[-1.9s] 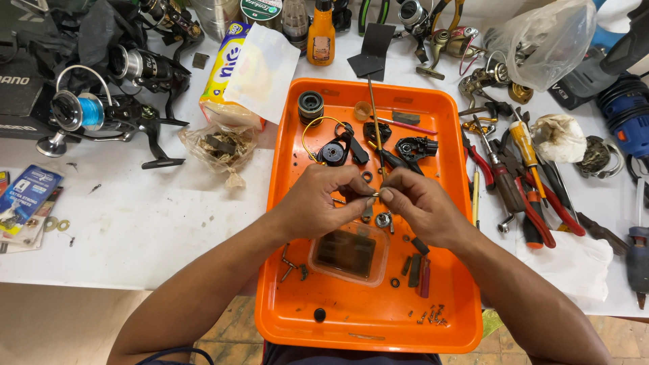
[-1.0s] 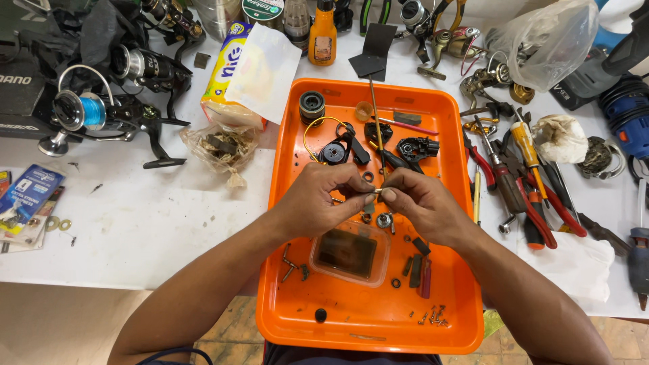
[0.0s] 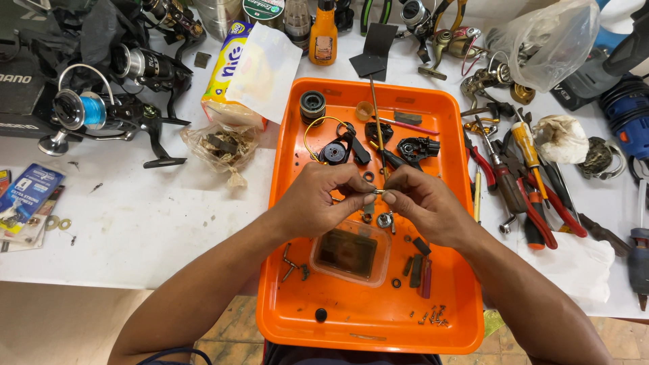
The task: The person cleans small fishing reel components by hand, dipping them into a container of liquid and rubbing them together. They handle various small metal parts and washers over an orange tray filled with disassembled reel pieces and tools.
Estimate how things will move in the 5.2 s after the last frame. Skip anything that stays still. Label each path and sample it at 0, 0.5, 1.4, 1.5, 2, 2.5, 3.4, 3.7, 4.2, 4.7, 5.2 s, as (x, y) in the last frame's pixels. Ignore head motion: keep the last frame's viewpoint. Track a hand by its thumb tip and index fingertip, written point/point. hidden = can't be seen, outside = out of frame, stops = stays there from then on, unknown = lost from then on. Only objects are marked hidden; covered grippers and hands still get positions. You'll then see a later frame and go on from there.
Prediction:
brass pinion gear shaft: (382, 192) (383, 191) (380, 192) (380, 191) (381, 188) (389, 190) (387, 203) (402, 194) (389, 197) stops
small steel sleeve: hidden hidden hidden hidden (371, 188) (376, 190) (375, 202) (365, 202) (367, 213) hidden hidden
left hand: (372, 194)/(369, 192) (371, 194)/(367, 194) (373, 196)/(366, 193) (370, 193)/(367, 192) (367, 191)/(368, 184) (358, 163)/(354, 182) (377, 207)/(375, 203) (368, 209)/(367, 203) (361, 230)/(357, 232) (359, 246)/(353, 245) (344, 251)/(349, 265)
right hand: (385, 191)/(382, 197) (389, 191)/(387, 202) (387, 189)/(385, 206) (385, 195)/(381, 195) (385, 194)/(386, 184) (391, 193)/(396, 179) (391, 208)/(397, 196) (414, 195)/(418, 189) (401, 200)/(404, 191) (400, 201)/(403, 190) (395, 202)/(400, 193)

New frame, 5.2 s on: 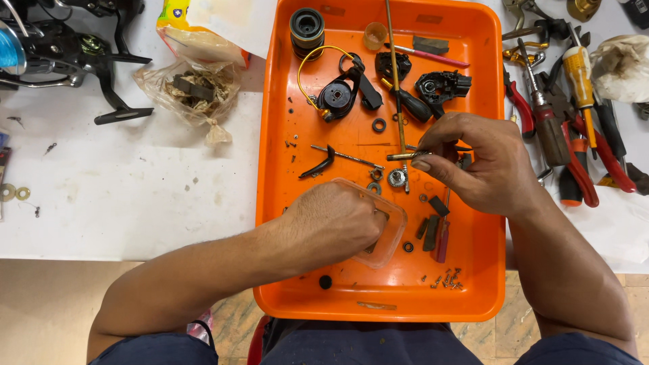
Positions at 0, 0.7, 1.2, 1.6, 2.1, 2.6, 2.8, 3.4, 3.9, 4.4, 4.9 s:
brass pinion gear shaft: (402, 156) (406, 156) (407, 155) (407, 154) (415, 165) (409, 173) (414, 194) (418, 208) stops
small steel sleeve: hidden hidden hidden (372, 237) (388, 236) (389, 234) (389, 233) (390, 231) (400, 232) (415, 227) (399, 159)
small clear plastic container: (367, 226) (366, 226) (366, 232) (366, 244) (365, 251) (361, 254) (361, 254) (357, 252) (353, 254) (352, 242) (358, 234)
left hand: (351, 214)/(356, 229) (347, 229)/(346, 242) (355, 236)/(354, 240) (354, 235)/(362, 228) (385, 243)/(398, 227) (388, 243)/(401, 240) (390, 246)/(400, 249) (385, 227)/(390, 224) (391, 222)/(389, 224) (366, 196)/(361, 182) (355, 193)/(349, 190)
right hand: (416, 159)/(422, 147) (420, 158)/(428, 145) (420, 156)/(429, 145) (419, 156)/(428, 143) (428, 157)/(427, 151) (417, 164)/(418, 164) (422, 186)/(421, 186) (409, 223)/(405, 198) (393, 230)/(396, 221) (422, 226)/(410, 212) (405, 164)/(408, 149)

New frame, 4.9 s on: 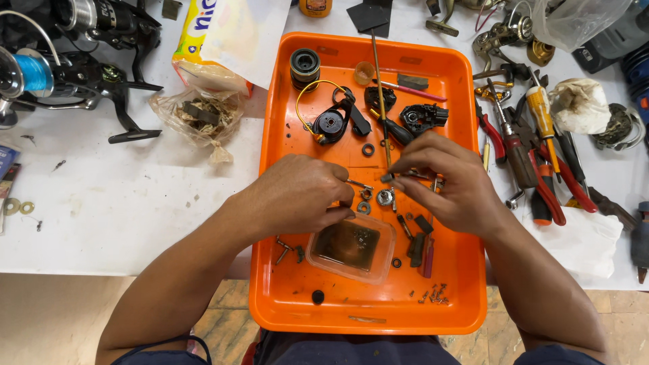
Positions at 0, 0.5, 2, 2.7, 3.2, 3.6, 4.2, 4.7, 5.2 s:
small steel sleeve: (386, 177) hidden (378, 162) stops
dark sandpaper strip: hidden hidden (380, 169) (386, 162) (383, 170) (397, 186) (394, 182) (390, 189) (394, 195)
left hand: (347, 210)/(342, 207) (367, 189)/(377, 181) (373, 179)/(376, 164) (369, 166)/(367, 159) (383, 180)/(382, 140) (380, 191)/(367, 198) (369, 183)/(353, 195) (370, 189)/(368, 190) (372, 191)/(375, 198)
right hand: (392, 183)/(394, 170) (386, 168)/(387, 159) (380, 175)/(382, 168) (402, 164)/(401, 158) (401, 169)/(398, 161) (399, 199)/(399, 175) (413, 184)/(408, 188) (403, 189)/(398, 191) (411, 194)/(403, 201)

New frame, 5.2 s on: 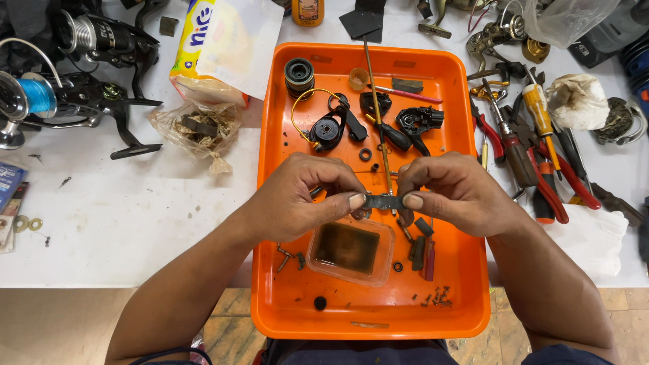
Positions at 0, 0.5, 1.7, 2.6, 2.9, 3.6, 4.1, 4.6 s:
small clear plastic container: (350, 250) (350, 250) (351, 235) (348, 234) (351, 237) (349, 240) (351, 239) (354, 235)
dark sandpaper strip: (384, 203) (380, 190) (422, 186) (419, 188) stops
left hand: (365, 198)/(369, 205) (355, 190)/(361, 195) (343, 205)/(343, 200) (335, 206)/(341, 201) (343, 212)/(341, 203) (342, 209)/(340, 202) (354, 238)/(376, 218) (354, 220)/(380, 213)
right hand: (406, 199)/(398, 206) (405, 186)/(399, 193) (438, 184)/(433, 178) (438, 190)/(433, 177) (411, 224)/(428, 223) (367, 238)/(375, 231) (395, 205)/(403, 193) (407, 161)/(412, 149)

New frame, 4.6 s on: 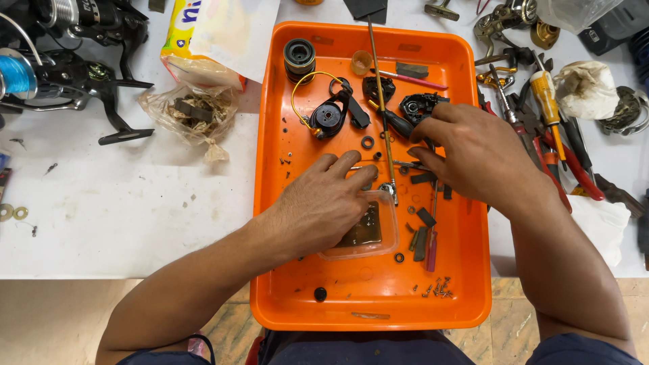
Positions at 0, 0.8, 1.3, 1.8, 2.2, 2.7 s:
small clear plastic container: (356, 225) (349, 240) (346, 241) (346, 241) (346, 241) (350, 246)
thin steel shaft: (358, 168) (358, 168) (348, 192) (336, 217) (327, 238) (339, 234)
left hand: (356, 210)/(382, 203) (344, 223)/(353, 219) (324, 211)/(315, 196) (297, 186)/(297, 182) (308, 200)/(306, 194) (325, 243)/(322, 220)
right hand: (411, 150)/(416, 136) (421, 156)/(418, 142) (346, 163)/(360, 167) (372, 216)/(373, 211) (354, 236)/(356, 225) (389, 206)/(391, 187)

